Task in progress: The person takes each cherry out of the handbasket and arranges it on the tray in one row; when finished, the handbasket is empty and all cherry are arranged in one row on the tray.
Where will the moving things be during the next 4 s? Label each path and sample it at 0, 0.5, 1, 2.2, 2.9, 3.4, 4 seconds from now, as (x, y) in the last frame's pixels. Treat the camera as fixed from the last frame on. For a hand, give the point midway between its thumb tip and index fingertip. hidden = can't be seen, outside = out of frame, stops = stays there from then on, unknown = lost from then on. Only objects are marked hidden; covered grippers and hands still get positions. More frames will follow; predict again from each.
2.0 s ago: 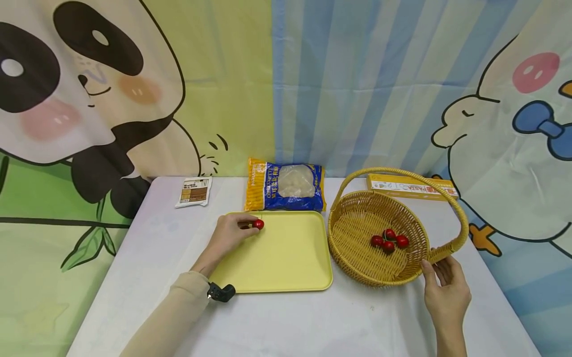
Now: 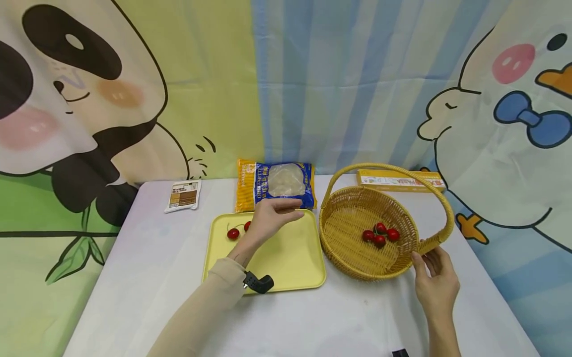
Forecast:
left hand: (300, 209) (336, 206) (361, 211) (375, 210) (378, 219) (380, 223) (381, 227)

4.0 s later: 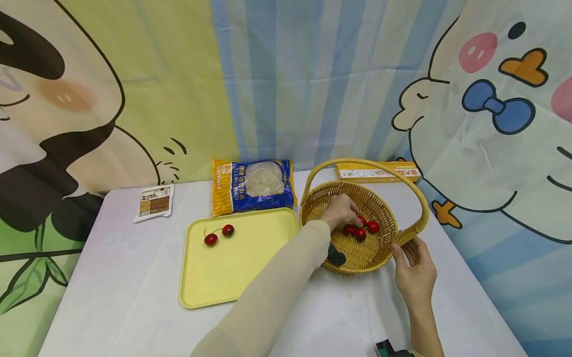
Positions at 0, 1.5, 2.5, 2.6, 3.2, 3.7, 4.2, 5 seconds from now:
red cherry: (361, 221) (354, 204) (315, 220) (308, 223) (270, 220) (246, 220) (243, 221) (241, 226)
left hand: (362, 221) (355, 205) (314, 221) (308, 223) (269, 223) (245, 223) stops

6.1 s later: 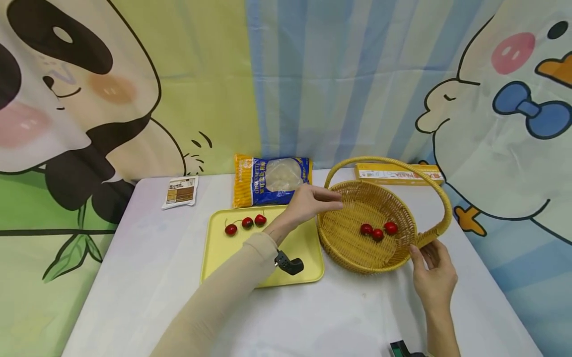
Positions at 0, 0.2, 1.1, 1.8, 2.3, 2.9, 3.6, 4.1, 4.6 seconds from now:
red cherry: (366, 229) (366, 229) (366, 229) (366, 229) (366, 229) (367, 229) (367, 218) (369, 218) (346, 219)
left hand: (341, 202) (356, 202) (371, 201) (366, 219) (368, 221) (371, 227) (369, 217) (369, 216) (347, 217)

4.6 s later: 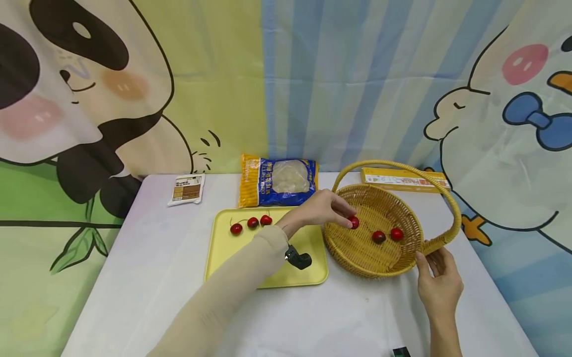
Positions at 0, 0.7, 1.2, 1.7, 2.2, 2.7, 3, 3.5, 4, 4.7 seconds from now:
red cherry: (353, 222) (307, 212) (289, 216) (280, 218) stops
left hand: (354, 221) (307, 213) (288, 216) (279, 218) (279, 218) (304, 206) (326, 207) (358, 216) (378, 210) (375, 213)

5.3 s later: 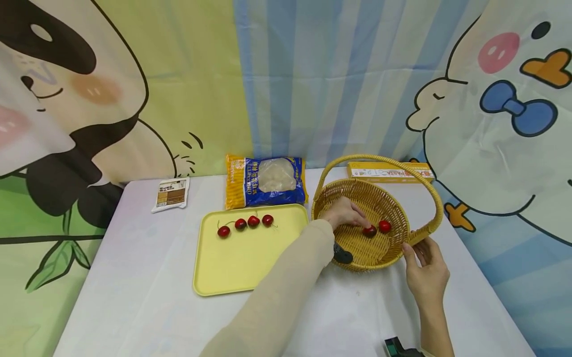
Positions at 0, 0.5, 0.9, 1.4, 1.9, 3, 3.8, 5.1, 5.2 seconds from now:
red cherry: (369, 231) (370, 230) (366, 228) (359, 226) (362, 228) (360, 218) (334, 213) (285, 218) (283, 218)
left hand: (368, 223) (370, 227) (365, 226) (361, 218) (363, 224) (361, 221) (334, 214) (285, 219) (284, 220)

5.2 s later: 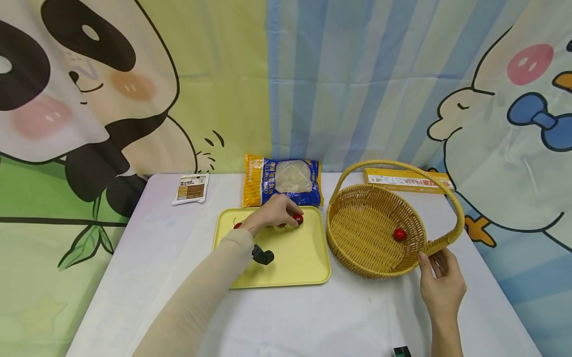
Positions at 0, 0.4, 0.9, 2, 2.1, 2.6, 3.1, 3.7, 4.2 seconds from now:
red cherry: (399, 235) (399, 235) (399, 235) (399, 235) (399, 235) (399, 235) (401, 233) (400, 234) (402, 219)
left hand: (299, 221) (300, 218) (344, 210) (392, 207) (394, 209) (401, 225) (403, 233) (401, 235) (402, 221)

